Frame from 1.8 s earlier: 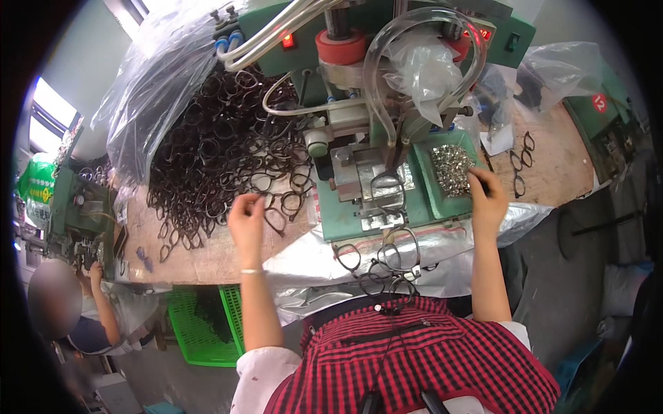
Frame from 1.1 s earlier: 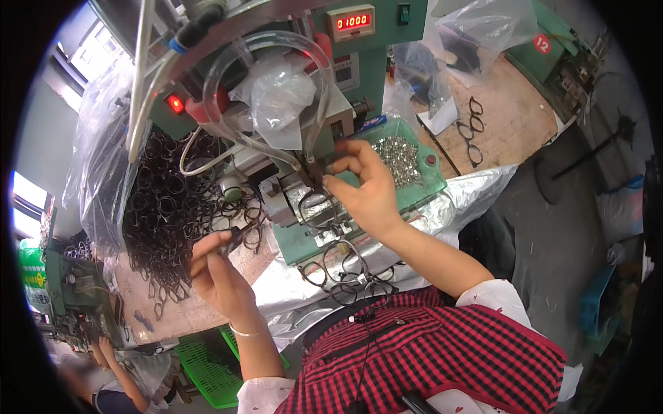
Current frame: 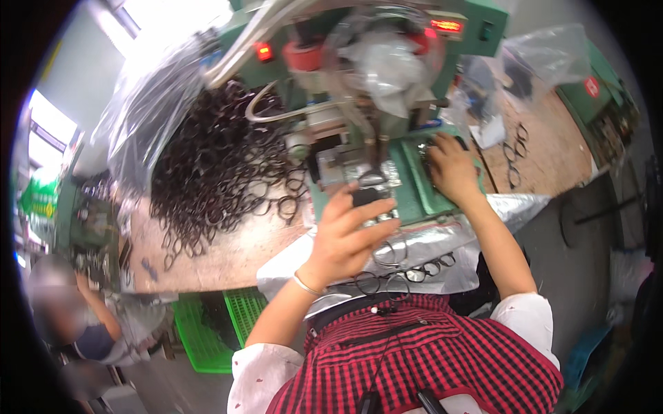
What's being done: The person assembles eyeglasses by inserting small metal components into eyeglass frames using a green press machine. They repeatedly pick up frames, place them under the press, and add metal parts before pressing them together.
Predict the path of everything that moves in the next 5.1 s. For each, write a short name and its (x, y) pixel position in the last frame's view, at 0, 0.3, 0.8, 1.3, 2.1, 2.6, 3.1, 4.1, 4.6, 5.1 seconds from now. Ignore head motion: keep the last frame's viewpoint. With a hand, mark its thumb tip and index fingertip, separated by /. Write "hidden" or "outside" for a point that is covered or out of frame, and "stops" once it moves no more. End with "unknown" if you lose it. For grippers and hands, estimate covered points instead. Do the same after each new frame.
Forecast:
dark eyeglass frame: hidden hidden (263, 207) (269, 211) (250, 199) (274, 143) (278, 145) (378, 236) (381, 220) (380, 216)
left hand: (382, 235)/(396, 224) (229, 238)/(204, 222) (261, 208)/(260, 205) (257, 204)/(264, 197) (275, 197)/(274, 177) (292, 145)/(281, 123) (297, 146)/(284, 127) (382, 234)/(398, 222) (384, 234)/(398, 220) (278, 160)/(274, 153)
right hand: (435, 163)/(432, 153) (449, 164)/(448, 159) (475, 194)/(475, 187) (380, 160)/(389, 139) (378, 165)/(384, 129) (378, 165)/(385, 133) (377, 166)/(386, 136) (422, 167)/(425, 128) (446, 178)/(452, 172) (442, 165)/(443, 159)

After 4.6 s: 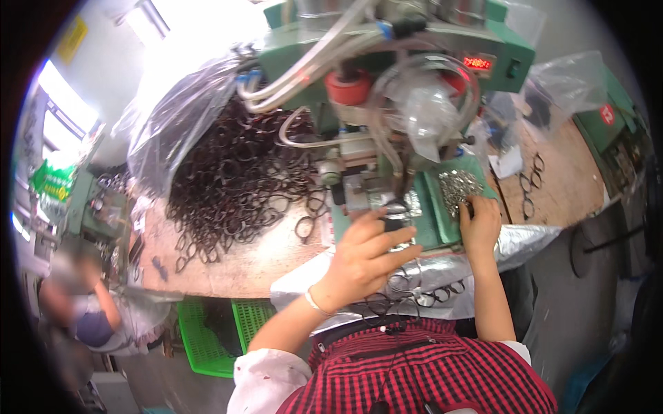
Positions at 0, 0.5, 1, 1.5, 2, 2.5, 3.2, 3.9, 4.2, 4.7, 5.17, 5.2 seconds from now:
dark eyeglass frame: hidden hidden (280, 212) (304, 223) (292, 184) (373, 265) (402, 240) (400, 244) (400, 244) (400, 244) hidden hidden
dark eyeglass frame: hidden hidden hidden hidden hidden hidden hidden (274, 219) (262, 241) (295, 228) (288, 188) (314, 207)
left hand: (402, 260)/(417, 248) (301, 177)/(298, 170) (266, 196)/(279, 199) (284, 214)/(302, 215) (295, 164)/(316, 160) (348, 224)/(362, 228) (395, 240)/(404, 259) (278, 223)/(275, 218) (250, 220)/(251, 219) (280, 218)/(285, 211) (327, 204)/(335, 189) (339, 216)/(346, 201)
right hand: (463, 207)/(470, 201) (461, 194)/(462, 189) (463, 207)/(467, 202) (409, 193)/(417, 177) (398, 193)/(408, 169) (408, 215)/(411, 172) (460, 191)/(462, 186) (459, 194)/(459, 187) (483, 225)/(483, 218) (408, 195)/(420, 167) (406, 206)/(418, 169) (410, 209)/(420, 172)

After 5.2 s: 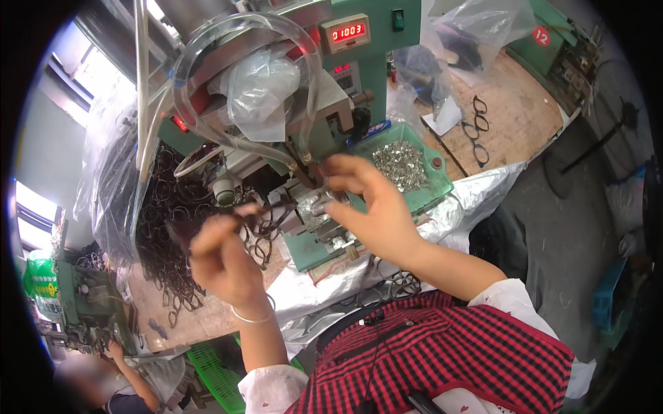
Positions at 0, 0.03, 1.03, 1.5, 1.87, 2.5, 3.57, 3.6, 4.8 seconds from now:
dark eyeglass frame: (212, 228) (241, 236) (345, 241) (345, 241) (345, 241) hidden hidden hidden hidden
dark eyeglass frame: hidden hidden hidden (229, 227) (225, 254) (364, 329) (305, 277) (320, 264) (340, 241)
left hand: (240, 234)/(241, 218) (255, 242)/(254, 226) (249, 253)/(249, 243) (223, 229)/(222, 225) (215, 246)/(219, 242) (352, 343)/(365, 335) (310, 252)/(311, 241) (326, 257)/(331, 245) (251, 244)/(252, 223)
right hand: (329, 203)/(330, 162) (333, 205)/(333, 164) (395, 162)/(397, 159) (401, 173)/(400, 166) (402, 174)/(405, 168) (412, 157)/(409, 152) (372, 185)/(368, 165) (386, 177)/(384, 163) (408, 156)/(405, 148)

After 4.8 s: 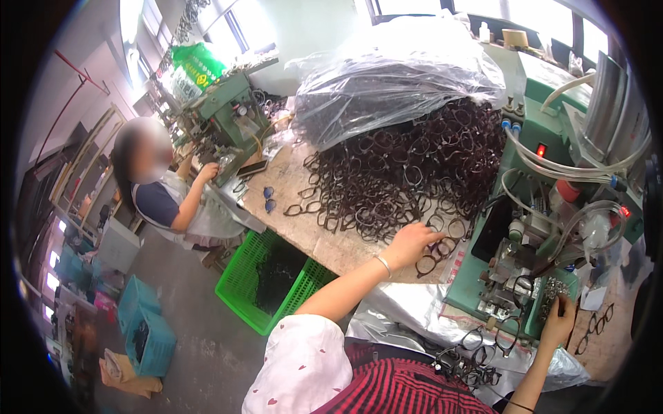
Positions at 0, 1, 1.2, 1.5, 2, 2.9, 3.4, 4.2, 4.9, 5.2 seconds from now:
dark eyeglass frame: hidden (427, 251) (459, 226) (497, 232) (506, 315) (505, 312) (505, 312) hidden hidden hidden
dark eyeglass frame: hidden hidden hidden hidden hidden (422, 192) (431, 236) (472, 245) (512, 313) (513, 311)
left hand: (424, 244)/(441, 233) (427, 236)/(429, 233) (459, 237)/(467, 228) (505, 245)/(513, 242) (498, 325)/(516, 321) (428, 195)/(433, 193) (426, 218)/(434, 218) (497, 232)/(503, 247) (517, 310)/(508, 325) (524, 303)/(518, 319)
right hand: (559, 301)/(562, 294) (534, 277)/(548, 265) (531, 276)/(548, 257) (525, 286)/(547, 258) (547, 320)/(556, 315) (558, 327)/(561, 323) (537, 278)/(547, 266) (530, 275)/(550, 260) (547, 320)/(552, 319) (549, 302)/(552, 300)

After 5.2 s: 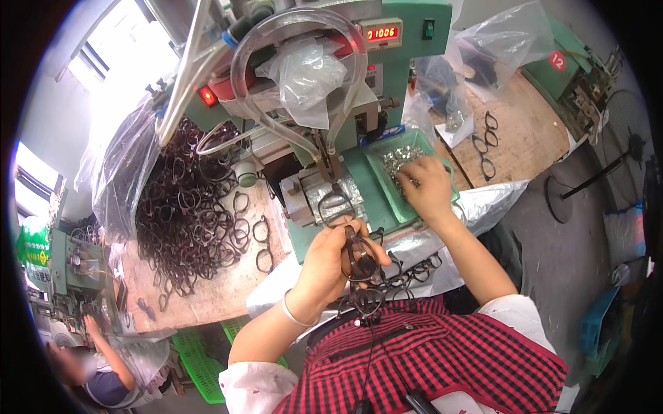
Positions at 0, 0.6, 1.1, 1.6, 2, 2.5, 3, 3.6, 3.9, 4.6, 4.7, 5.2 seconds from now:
dark eyeglass frame: hidden hidden (255, 217) (255, 239) (205, 239) (346, 231) (345, 237) (345, 237) (345, 237) (345, 237) (345, 237) hidden
dark eyeglass frame: hidden hidden hidden hidden hidden hidden hidden hidden (182, 216) (227, 229) (231, 193) (342, 232)
left hand: (352, 216)/(364, 231) (313, 266)/(300, 267) (251, 214)/(248, 214) (248, 231)/(249, 231) (231, 219)/(219, 206) (345, 252)/(360, 238) (313, 267)/(314, 252) (240, 216)/(242, 212) (181, 216)/(186, 224) (224, 220)/(228, 205) (231, 207)/(232, 194) (350, 248)/(357, 238)
right hand: (403, 176)/(405, 171) (412, 163)/(413, 161) (420, 179)/(421, 172) (344, 179)/(351, 160) (336, 185)/(341, 152) (409, 178)/(411, 167) (398, 167)/(400, 161) (417, 165)/(417, 159) (436, 191)/(436, 183) (335, 186)/(342, 152) (329, 190)/(339, 154) (410, 177)/(413, 168)

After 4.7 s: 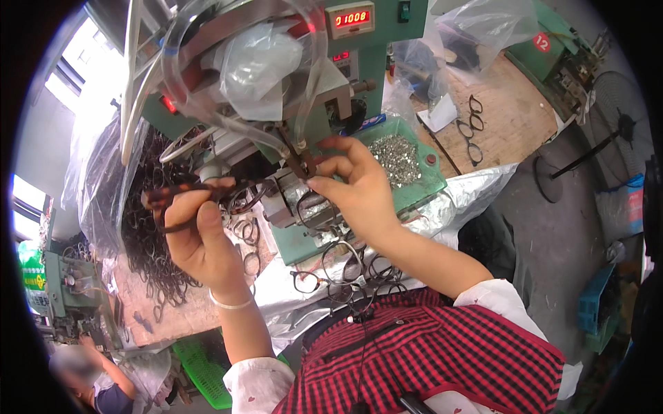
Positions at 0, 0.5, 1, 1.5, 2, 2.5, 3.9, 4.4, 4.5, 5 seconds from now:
dark eyeglass frame: (205, 199) (326, 230) (334, 232) (334, 232) (334, 232) (334, 232) hidden hidden hidden hidden
dark eyeglass frame: hidden hidden hidden (205, 229) (220, 213) (207, 233) (333, 233) stops
dark eyeglass frame: hidden hidden hidden hidden hidden hidden hidden (189, 237) (198, 233) (251, 259)
left hand: (208, 212)/(208, 198) (336, 245)/(343, 235) (249, 259)/(244, 248) (193, 215)/(196, 220) (205, 206)/(212, 206) (193, 233)/(196, 215) (211, 202)/(202, 198) (164, 223)/(176, 225) (175, 220)/(184, 220) (263, 284)/(264, 274)
right hand: (311, 186)/(319, 147) (396, 167)/(399, 158) (399, 159)/(400, 153) (391, 154)/(392, 149) (385, 175)/(379, 168) (316, 180)/(320, 147) (389, 153)/(387, 144) (421, 185)/(420, 177) (380, 179)/(377, 168) (327, 178)/(334, 143)

